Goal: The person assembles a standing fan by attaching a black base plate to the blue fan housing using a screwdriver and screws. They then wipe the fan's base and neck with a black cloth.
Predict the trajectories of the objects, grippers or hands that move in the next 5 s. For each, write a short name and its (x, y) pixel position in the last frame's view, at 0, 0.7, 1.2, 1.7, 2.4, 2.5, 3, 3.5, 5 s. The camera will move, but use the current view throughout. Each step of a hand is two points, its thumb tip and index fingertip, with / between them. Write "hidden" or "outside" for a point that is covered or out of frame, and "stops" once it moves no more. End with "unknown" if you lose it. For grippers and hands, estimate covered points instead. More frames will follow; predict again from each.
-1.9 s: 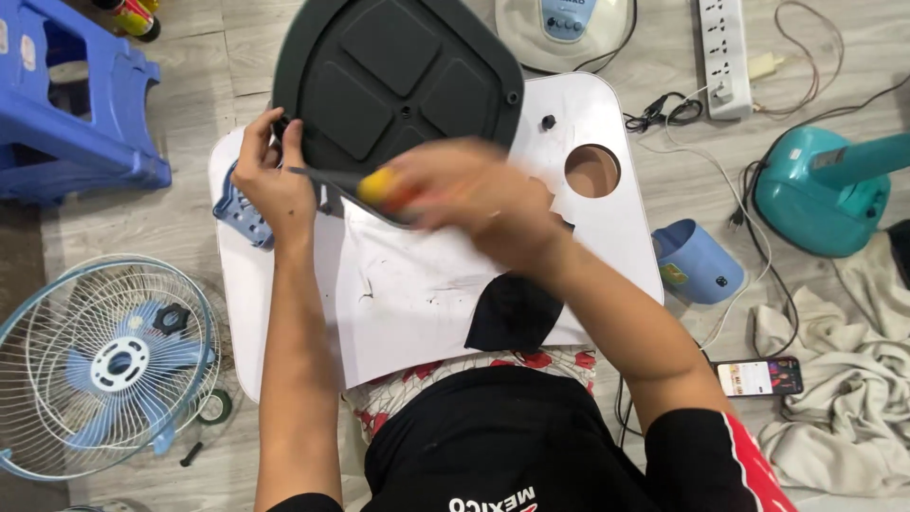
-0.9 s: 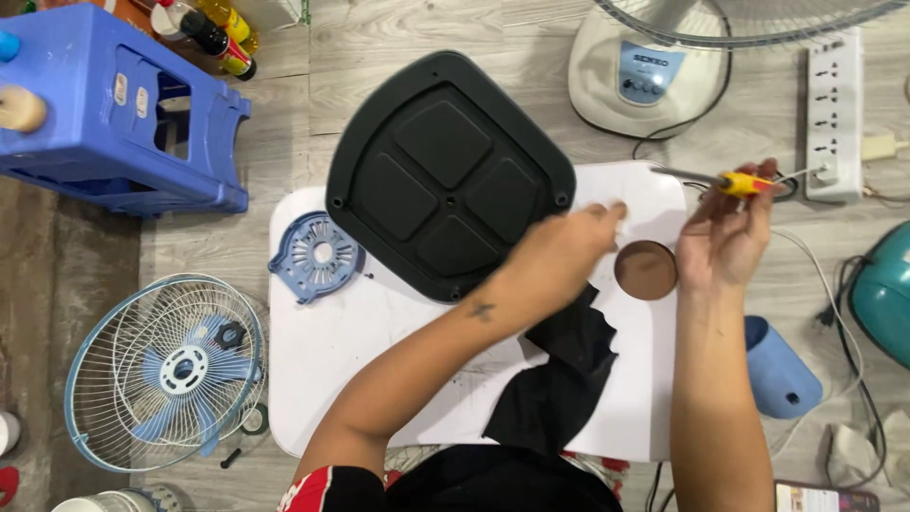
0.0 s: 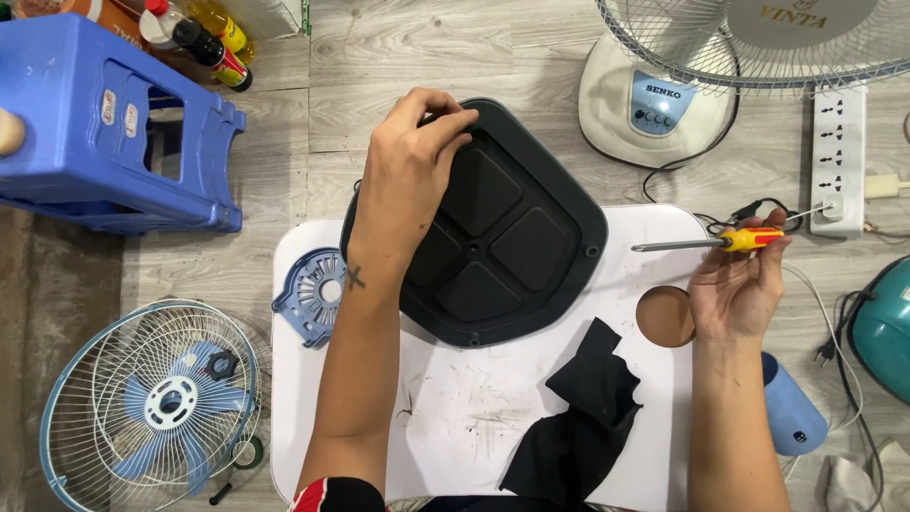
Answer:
yellow and red screwdriver: (725, 242) (740, 212) (545, 208) (498, 196) (469, 179) (472, 177) (458, 194) (462, 197) (463, 208)
blue fan stand with black base plate: (476, 228) (478, 239) (476, 248) (473, 250) (476, 252) (475, 252) (473, 253) stops
small black rubber foot with screw: (471, 128) (470, 138) (473, 145) (453, 152) (453, 154) (453, 153) (450, 155) stops
left hand: (465, 135)/(477, 110) (473, 156)/(475, 121) stops
right hand: (788, 240)/(783, 212) (862, 243)/(894, 212) (570, 271)/(652, 254) (490, 230)/(525, 200) (506, 185)/(486, 147) (472, 188)/(495, 160) (483, 210)/(484, 149) (451, 222)/(485, 173) (455, 235)/(468, 207)

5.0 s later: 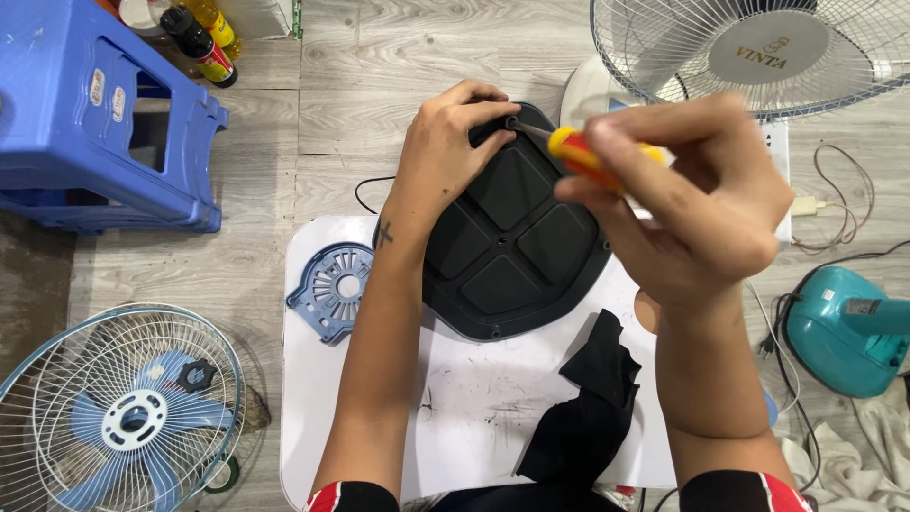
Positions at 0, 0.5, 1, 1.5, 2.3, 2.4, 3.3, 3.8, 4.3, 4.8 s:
yellow and red screwdriver: (569, 145) (573, 152) (567, 156) (583, 141) (575, 149) (584, 144) (590, 145) (569, 157) (576, 142) (547, 141)
left hand: (509, 135)/(518, 106) (509, 138)/(514, 103) (507, 135)/(513, 100) (507, 134)/(511, 101) (508, 133)/(512, 100) (508, 133)/(513, 99) (511, 132)/(516, 98) (516, 132)/(518, 93) (515, 125)/(513, 82) (513, 125)/(512, 81)
right hand: (549, 175)/(583, 139) (560, 186)/(575, 156) (563, 186)/(588, 155) (563, 161)/(618, 119) (571, 165)/(591, 148) (576, 153)/(610, 127) (572, 160)/(602, 107) (545, 169)/(577, 113) (639, 164)/(612, 145) (574, 146)/(639, 159)

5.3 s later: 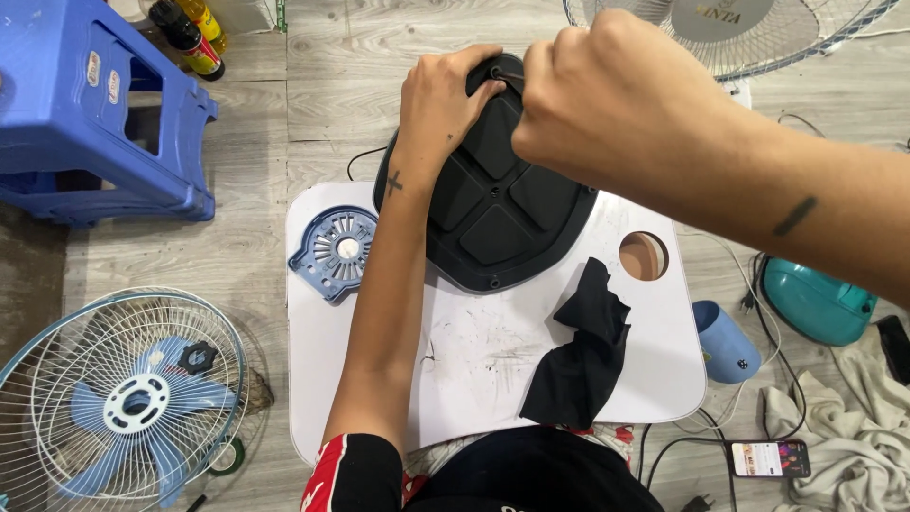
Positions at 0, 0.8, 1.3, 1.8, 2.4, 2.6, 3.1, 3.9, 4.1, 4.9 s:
yellow and red screwdriver: (516, 78) hidden hidden (558, 7) (559, 42) (560, 47) (556, 37) (543, 85) (546, 89) (540, 59)
left hand: (497, 89)/(496, 47) (496, 89)/(494, 47) (495, 88)/(493, 55) (494, 86)/(479, 69) (493, 91)/(486, 77) (492, 94)/(491, 70) (488, 86)/(488, 65) (497, 79)/(495, 52) (482, 89)/(490, 48) (483, 94)/(460, 94)
right hand: (579, 64)/(606, 88) (578, 59)/(597, 84) (563, 67)/(567, 80) (528, 58)/(488, 26) (540, 62)/(524, 10) (543, 63)/(528, 1) (525, 69)/(482, 32) (526, 76)/(497, 40) (527, 73)/(514, 39) (522, 62)/(499, 22)

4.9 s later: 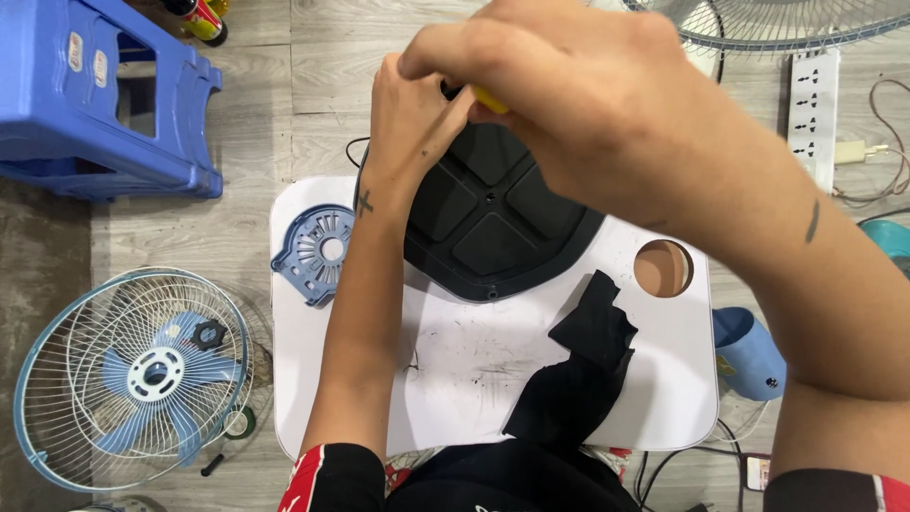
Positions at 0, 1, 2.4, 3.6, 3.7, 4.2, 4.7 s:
yellow and red screwdriver: (491, 98) (646, 138) (562, 333) (562, 333) (562, 333) (551, 340) (541, 368)
blue fan stand with black base plate: (489, 185) (485, 186) (456, 192) (528, 228) (549, 217) (546, 216) (495, 230)
black cloth: (582, 363) (582, 363) (582, 363) (582, 363) (582, 363) (553, 389) (539, 427)
small black rubber foot with screw: hidden (476, 66) (393, 103) hidden hidden hidden hidden
left hand: (477, 87)/(453, 85) (488, 78)/(476, 53) (428, 121)/(395, 116) (430, 293)/(421, 264) (478, 315)/(482, 301) (508, 355)/(519, 336) (499, 376)/(508, 362)
right hand: (469, 99)/(421, 63) (644, 178)/(739, 148) (519, 114)/(500, 117) (494, 132)/(572, 33) (514, 117)/(610, 31) (490, 97)/(603, 44) (451, 111)/(527, 62)

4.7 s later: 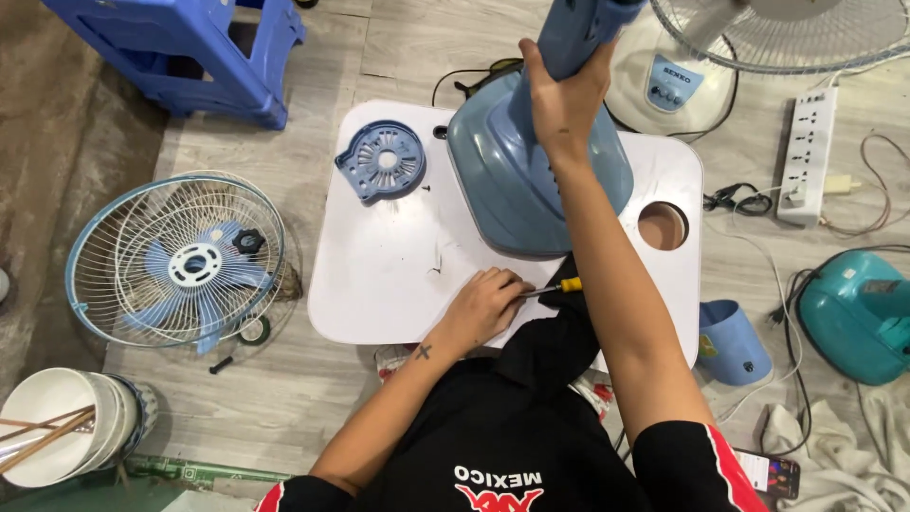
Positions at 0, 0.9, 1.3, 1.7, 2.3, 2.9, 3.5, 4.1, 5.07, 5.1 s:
yellow and red screwdriver: (560, 287) (563, 283) (562, 289) (567, 287) (656, 287) (566, 285) (371, 268) (398, 253) (389, 273) (389, 273)
blue fan stand with black base plate: (537, 161) (528, 172) (522, 173) (525, 179) (511, 187) (521, 181) stops
black cloth: (552, 341) (554, 334) (565, 336) (556, 336) (641, 321) (571, 314) (622, 280) (599, 209) (573, 245) (572, 241)
left hand: (519, 299)/(529, 287) (527, 296)/(529, 287) (519, 256)/(518, 210) (520, 203)/(503, 162) (550, 137)/(512, 70) (529, 278)/(503, 218) (377, 232)/(393, 241) (419, 244)/(405, 218) (526, 264)/(482, 207) (527, 264)/(482, 207)
right hand: (525, 41)/(589, 6) (522, 70)/(563, 39) (584, 238)/(594, 206) (567, 328)/(576, 280) (672, 319)/(664, 295) (588, 321)/(581, 283) (659, 289)/(654, 301) (594, 253)/(583, 203) (554, 290)/(546, 238) (557, 283)/(549, 232)

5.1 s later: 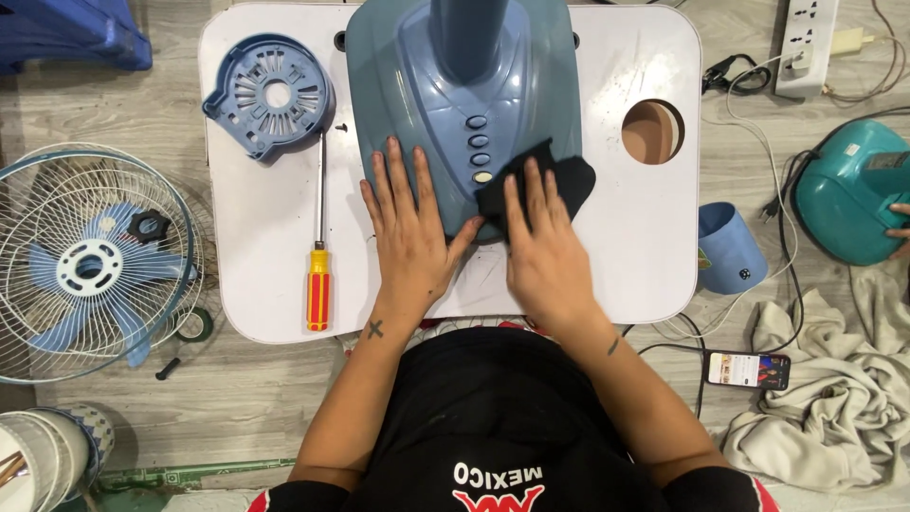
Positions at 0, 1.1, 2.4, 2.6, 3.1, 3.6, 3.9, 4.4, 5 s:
black cloth: (536, 186) (530, 214) (586, 150) (585, 151) (583, 161) (513, 253) (446, 236) (404, 167) (432, 208)
left hand: (485, 214)/(420, 149) (485, 213)/(419, 147) (488, 211)/(420, 144) (488, 209)/(420, 143) (487, 208)/(420, 142) (477, 271)/(455, 216) (410, 225)/(411, 191) (459, 193)/(420, 129) (492, 227)/(447, 168)
right hand: (523, 234)/(508, 172) (514, 281)/(512, 204) (569, 183)/(579, 146) (573, 173)/(574, 151) (576, 187)/(573, 167) (509, 252)/(511, 215) (485, 200)/(493, 141) (425, 31)/outside (427, 7)/outside

